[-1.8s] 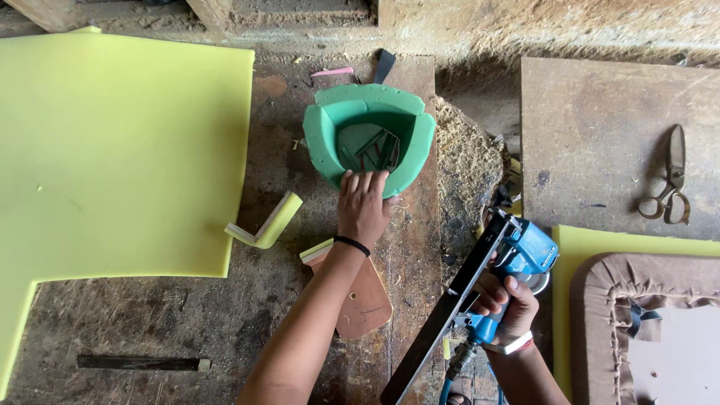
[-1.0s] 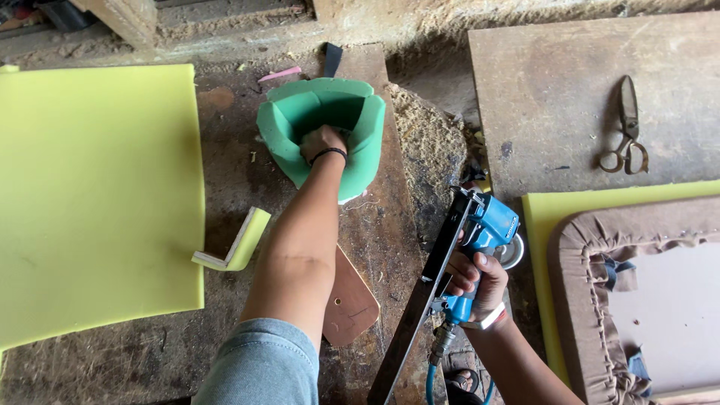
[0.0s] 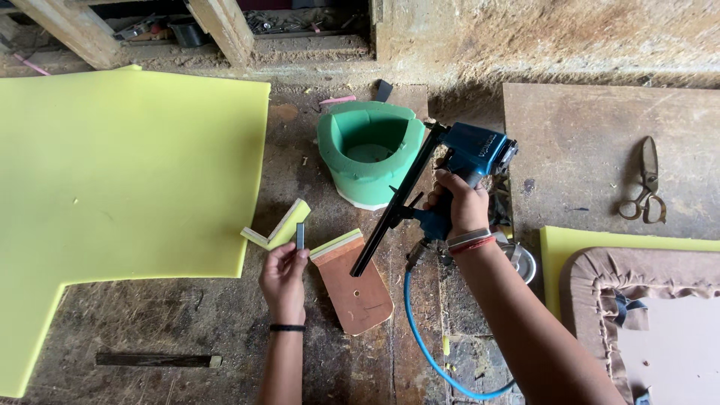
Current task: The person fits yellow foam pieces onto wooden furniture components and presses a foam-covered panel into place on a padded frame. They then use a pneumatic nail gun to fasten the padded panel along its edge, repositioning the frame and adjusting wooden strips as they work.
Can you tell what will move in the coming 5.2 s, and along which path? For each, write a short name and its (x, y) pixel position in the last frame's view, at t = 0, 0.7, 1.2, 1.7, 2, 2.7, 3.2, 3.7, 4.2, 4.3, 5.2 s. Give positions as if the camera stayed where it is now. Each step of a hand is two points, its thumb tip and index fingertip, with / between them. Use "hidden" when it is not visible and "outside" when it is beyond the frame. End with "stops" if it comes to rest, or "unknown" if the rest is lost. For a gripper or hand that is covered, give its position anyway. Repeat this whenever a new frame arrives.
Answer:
blue pneumatic staple gun: (456, 171) (533, 280) (637, 359) outside outside outside outside outside (660, 337) (645, 327) (646, 313)
strip of metal staples: (300, 236) (472, 253) (567, 361) hidden hidden hidden hidden hidden hidden hidden hidden
left hand: (303, 253)/(294, 246) (465, 267)/(462, 253) (548, 369)/(557, 347) outside outside outside (536, 402)/(541, 397) (537, 362)/(543, 361) (562, 343)/(569, 343) (553, 337)/(559, 335) (540, 328)/(544, 326)
right hand: (439, 170)/(441, 174) (525, 292)/(507, 266) (636, 376)/(616, 339) outside/(705, 403) outside outside outside outside (647, 355)/(656, 371) (638, 348)/(648, 361) (647, 332)/(656, 344)

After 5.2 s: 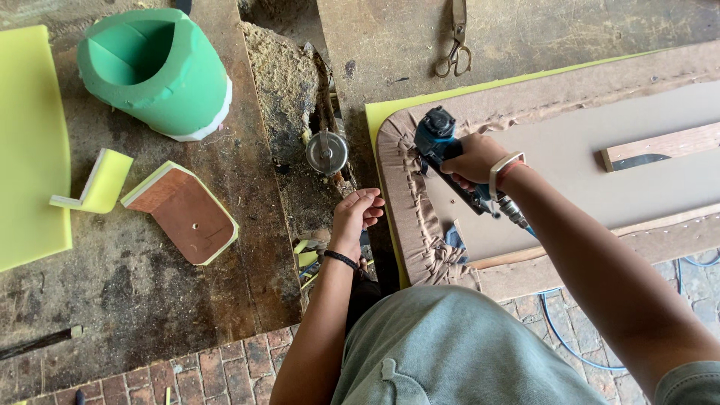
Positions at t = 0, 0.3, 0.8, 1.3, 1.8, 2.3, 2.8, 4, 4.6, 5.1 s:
blue pneumatic staple gun: (443, 150) (474, 171) (454, 168) (466, 159) (548, 192) (521, 142) (582, 128) (544, 180) (587, 208) (572, 213)
left hand: (370, 195)/(377, 192) (367, 194)/(375, 191) (379, 198)/(387, 195) (385, 199)/(393, 197) (421, 209)/(424, 201) (458, 195)/(450, 153) (454, 193)/(446, 155) (441, 183)/(437, 157) (464, 240)/(454, 241) (444, 252)/(433, 251)
right hand: (447, 167)/(454, 175) (474, 189)/(480, 198) (455, 185)/(464, 193) (463, 177)/(470, 189) (532, 203)/(535, 215) (514, 158)/(516, 168) (567, 141)/(573, 156) (535, 195)/(540, 201) (575, 223)/(580, 225) (564, 238)/(568, 234)

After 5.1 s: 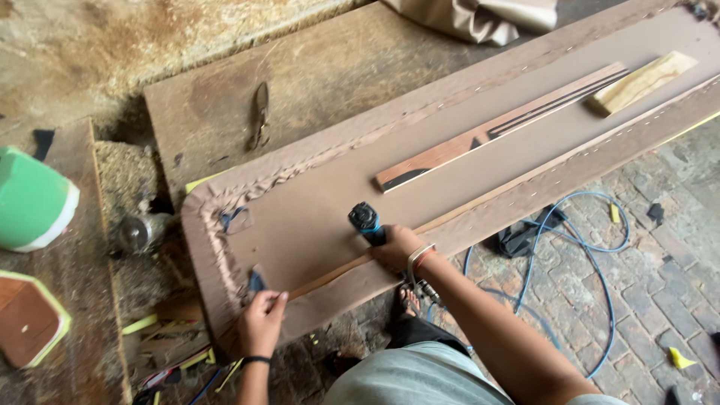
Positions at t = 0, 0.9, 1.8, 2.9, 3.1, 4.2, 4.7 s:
blue pneumatic staple gun: (372, 231) (430, 211) (435, 212) (420, 209) (419, 208) (424, 205) (424, 204)
left hand: (284, 295)/(279, 297) (365, 226)/(338, 188) (364, 234)/(336, 193) (363, 227)/(327, 195) (365, 225)/(328, 194) (367, 222)/(330, 190) (369, 217)/(332, 188)
right hand: (369, 254)/(379, 250) (430, 229)/(435, 221) (432, 232)/(436, 230) (424, 231)/(430, 229) (422, 230)/(429, 228) (424, 226)/(434, 228) (423, 223)/(432, 226)

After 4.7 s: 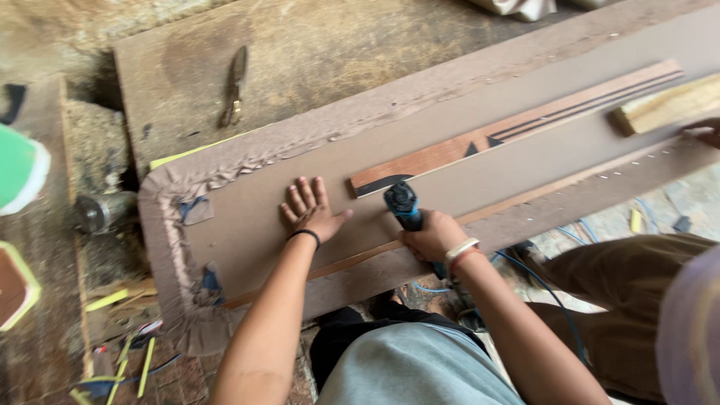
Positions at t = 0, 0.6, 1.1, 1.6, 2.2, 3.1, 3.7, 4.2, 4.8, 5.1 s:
blue pneumatic staple gun: (408, 213) (402, 211) (401, 211) (399, 212) (400, 211) (403, 218) (381, 227) (366, 216) (370, 205) (375, 204)
pale wooden block: (677, 105) (677, 105) (677, 105) (677, 105) (677, 105) (677, 105) (677, 105) (715, 86) (643, 106) (641, 108)
left hand: (351, 213)/(315, 176) (346, 213)/(310, 176) (344, 213)/(310, 176) (344, 213)/(310, 176) (343, 222)/(308, 175) (346, 225)/(314, 178) (341, 195)/(349, 174) (353, 177)/(349, 170) (369, 162)/(352, 151) (374, 159)/(355, 152)
right hand: (404, 235)/(414, 239) (393, 234)/(405, 238) (393, 234)/(404, 239) (392, 234)/(403, 239) (392, 233)/(402, 237) (396, 237)/(405, 242) (375, 243)/(386, 213) (588, 139)/(619, 106) (548, 148)/(583, 115) (553, 144)/(589, 110)

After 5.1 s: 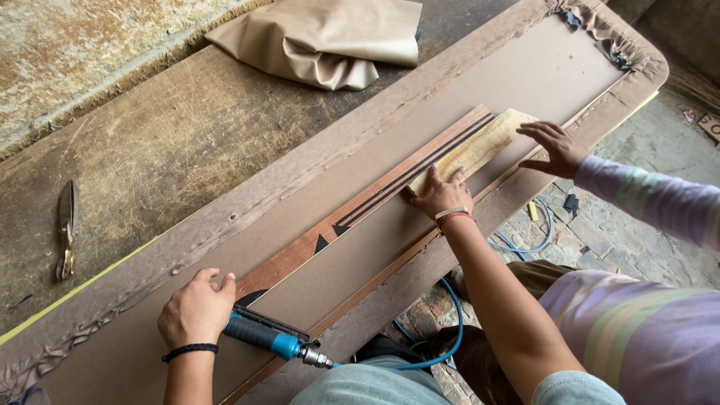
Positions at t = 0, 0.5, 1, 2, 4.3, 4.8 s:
blue pneumatic staple gun: (245, 324) (243, 318) (247, 308) (230, 324) outside outside
left hand: (230, 279)/(213, 272) (243, 273)/(230, 264) (246, 257)/(246, 255) (205, 308)/(211, 303) unknown
right hand: (411, 201)/(433, 162) (411, 209)/(442, 181) (353, 278)/(380, 239) (254, 348)/(249, 319) outside outside

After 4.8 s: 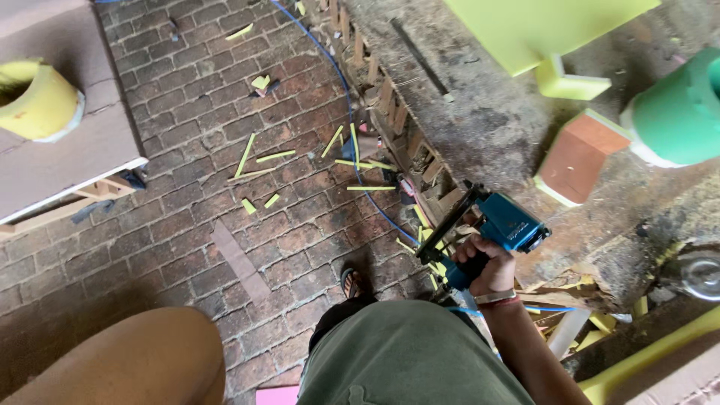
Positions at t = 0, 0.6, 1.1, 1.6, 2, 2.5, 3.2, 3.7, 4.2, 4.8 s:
blue pneumatic staple gun: (493, 234) (449, 109) (468, 112) (466, 145) (453, 142) (461, 136) (463, 135) (463, 139) (468, 130) (465, 113)
right hand: (477, 237)/(466, 220) (431, 121)/(435, 115) (455, 123)/(463, 122) (454, 155)/(464, 160) (446, 158)/(451, 160) (452, 152)/(457, 160) (454, 148)/(463, 155) (453, 153)/(464, 157) (457, 142)/(468, 145) (450, 123)/(458, 127)

